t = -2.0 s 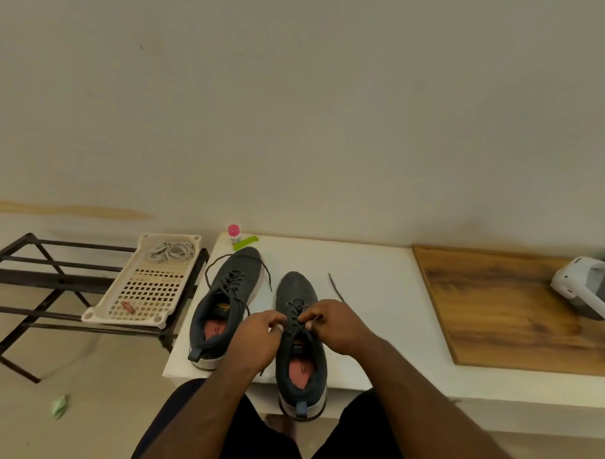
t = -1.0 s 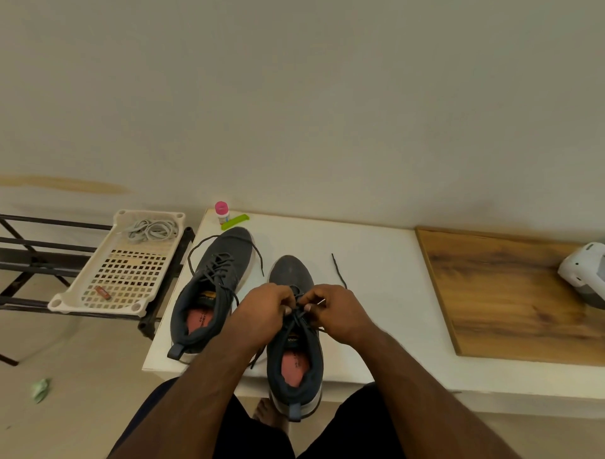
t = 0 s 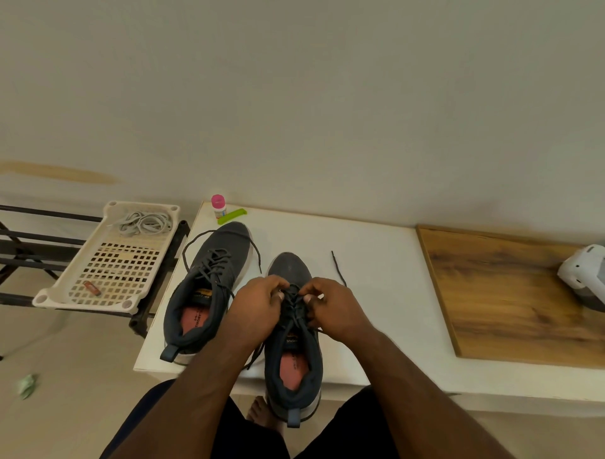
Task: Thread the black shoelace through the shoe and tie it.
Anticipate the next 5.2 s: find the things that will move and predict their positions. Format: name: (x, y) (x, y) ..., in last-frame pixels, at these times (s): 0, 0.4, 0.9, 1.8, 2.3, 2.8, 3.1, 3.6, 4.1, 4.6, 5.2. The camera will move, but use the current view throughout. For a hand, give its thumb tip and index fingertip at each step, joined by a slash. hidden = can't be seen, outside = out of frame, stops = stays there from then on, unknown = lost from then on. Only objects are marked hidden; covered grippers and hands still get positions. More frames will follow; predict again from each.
black shoelace: (293, 303) (295, 300) (294, 300) (297, 302) (293, 301) (292, 302) (292, 304) (294, 306) (294, 306) (292, 312) (298, 318)
left hand: (280, 291)/(290, 284) (277, 287)/(285, 289) (280, 287)/(287, 286) (283, 295)/(290, 297) (278, 292)/(285, 293) (282, 293)/(288, 294) (281, 296)/(289, 296) (280, 313)/(289, 313) (280, 312)/(286, 313) (264, 329)/(268, 327) (260, 292)/(266, 292)
right hand: (312, 296)/(303, 298) (312, 295)/(297, 290) (312, 291)/(304, 295) (313, 294)/(305, 293) (310, 300)/(306, 297) (305, 304)/(298, 306) (305, 307)/(299, 307) (307, 309)/(305, 306) (308, 314)/(304, 310) (320, 329)/(317, 333) (370, 285)/(368, 290)

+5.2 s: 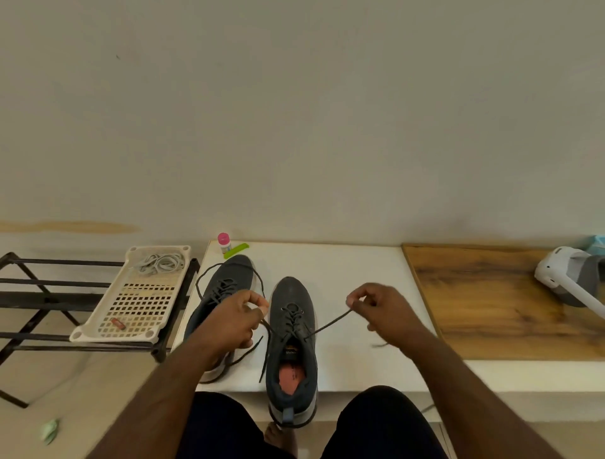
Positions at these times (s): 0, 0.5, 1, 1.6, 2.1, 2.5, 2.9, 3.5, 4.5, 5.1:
black shoelace: (295, 326) (298, 328) (306, 294) (298, 286) (291, 326) (294, 327) (297, 324) (295, 323) (295, 321) (302, 293)
left hand: (262, 307)/(267, 307) (258, 236)/(279, 231) (290, 180)/(301, 182) (287, 166)/(299, 169) (260, 177)/(275, 174) (271, 265)/(271, 272) (283, 331)/(297, 324) (282, 325)/(287, 328) (284, 311)/(289, 316) (284, 168)/(292, 163)
right hand: (352, 293)/(352, 298) (352, 211)/(339, 207) (310, 187)/(317, 178) (290, 183)/(281, 176) (316, 209)/(311, 203) (320, 294)/(319, 288) (318, 322)/(312, 307) (308, 319)/(307, 322) (307, 315)/(302, 314) (307, 186)/(309, 176)

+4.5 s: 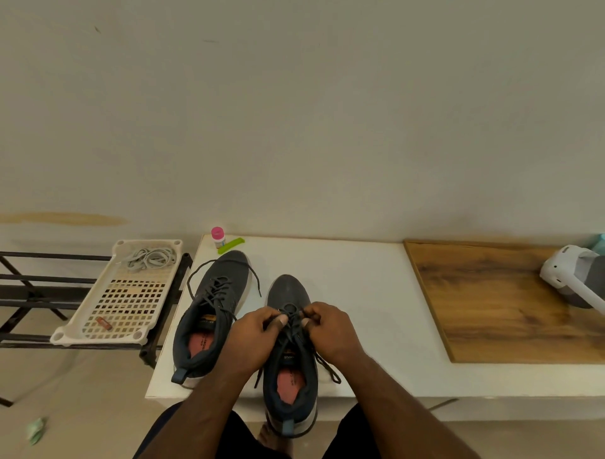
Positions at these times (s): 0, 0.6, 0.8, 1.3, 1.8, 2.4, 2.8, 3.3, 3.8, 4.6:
dark grey sneaker: (290, 354) (290, 354) (290, 354) (290, 354) (290, 354) (296, 335) (347, 301) (347, 279) (356, 286) (356, 286)
dark grey sneaker: (209, 315) (209, 315) (209, 315) (209, 315) (209, 315) (209, 315) (209, 315) (209, 315) (217, 320) (271, 351)
black shoelace: (293, 324) (301, 290) (296, 279) (296, 277) (294, 282) (291, 309) (323, 304) (328, 322) (355, 280) (355, 280)
black shoelace: (217, 292) (217, 292) (217, 292) (217, 292) (217, 292) (217, 292) (217, 292) (217, 292) (217, 292) (274, 319)
left hand: (282, 314)/(287, 319) (285, 160)/(295, 155) (294, 142)/(303, 139) (301, 146)/(313, 147) (292, 147)/(304, 151) (267, 298)/(276, 297) (306, 298)/(308, 303) (275, 307)/(281, 289) (207, 333)/(200, 311) (245, 285)/(253, 286)
right hand: (306, 318)/(301, 316) (311, 182)/(314, 169) (302, 172)/(299, 165) (299, 177)/(303, 168) (274, 211)/(276, 197) (293, 355)/(323, 312) (353, 308)/(359, 293) (337, 294)/(334, 264) (230, 334)/(240, 333) (308, 284)/(301, 288)

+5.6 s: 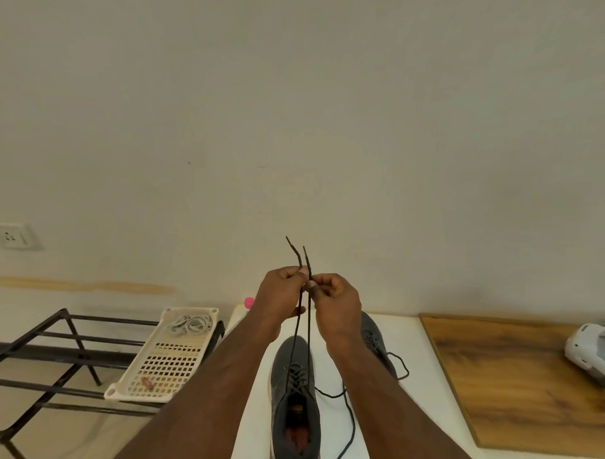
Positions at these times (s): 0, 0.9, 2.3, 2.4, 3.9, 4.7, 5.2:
black shoelace: (301, 345) (297, 346) (296, 371) stops
left hand: (305, 267)/(314, 269) (297, 263)/(307, 262) (283, 367)/(289, 365) (285, 367)/(291, 362) (286, 377)/(295, 372) (287, 371)/(292, 371) (283, 382)/(288, 377)
right hand: (311, 281)/(310, 279) (300, 281)/(300, 278) (312, 365)/(302, 365) (312, 364)/(303, 365) (309, 369)/(304, 374) (309, 376)/(304, 378) (312, 380)/(307, 376)

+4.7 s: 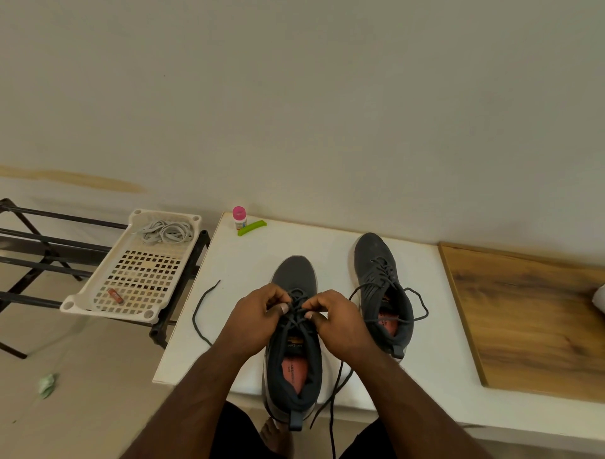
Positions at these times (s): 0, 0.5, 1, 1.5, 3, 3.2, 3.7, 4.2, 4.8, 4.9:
dark grey sneaker: (293, 341) (294, 341) (296, 343) (294, 341) (289, 339) (289, 339) (293, 363) stops
black shoelace: (296, 311) (296, 311) (297, 311) (297, 310) (290, 313) (290, 314) (297, 332) (307, 333) (300, 324) (302, 329)
left hand: (284, 303)/(290, 305) (278, 315)/(285, 310) (281, 309)/(287, 312) (283, 308)/(285, 312) (255, 326)/(257, 329) (240, 338)/(246, 342) (237, 243)/(247, 249) (265, 176)/(291, 179) (242, 273)/(237, 271) (248, 315)/(237, 340)
right hand: (309, 310)/(303, 312) (314, 315)/(308, 312) (312, 317)/(308, 318) (312, 314)/(308, 315) (319, 334)/(316, 332) (330, 341)/(327, 343) (372, 246)/(351, 247) (341, 164)/(335, 157) (343, 205)/(349, 204) (341, 226)/(346, 222)

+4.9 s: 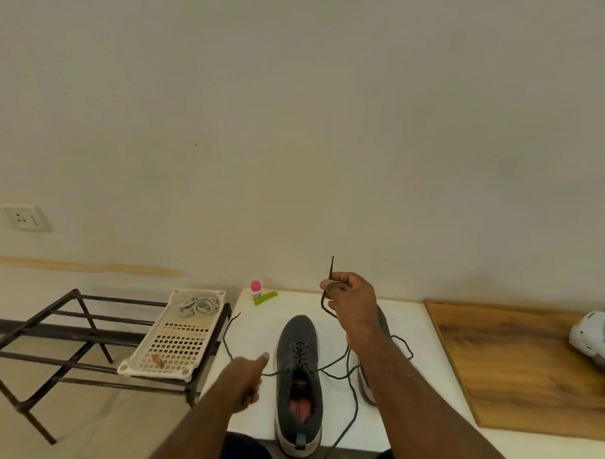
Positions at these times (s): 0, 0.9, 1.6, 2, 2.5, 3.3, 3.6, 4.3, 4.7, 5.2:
black shoelace: (304, 358) (307, 324) (306, 324) (301, 357) stops
left hand: (266, 358)/(258, 381) (296, 232)/(305, 234) (300, 225)/(310, 218) (265, 343)/(269, 347) (287, 363)/(294, 359) (285, 366)/(293, 365) (287, 353)/(297, 349) (286, 356)/(294, 358) (285, 354)/(293, 355) (283, 352)/(290, 353)
right hand: (325, 282)/(328, 279) (315, 234)/(321, 226) (316, 237)/(319, 227) (327, 357)/(321, 355) (313, 359)/(305, 354) (314, 361)/(310, 365) (311, 363)/(303, 363) (312, 353)/(303, 350) (310, 354)/(301, 352) (308, 353)/(302, 356)

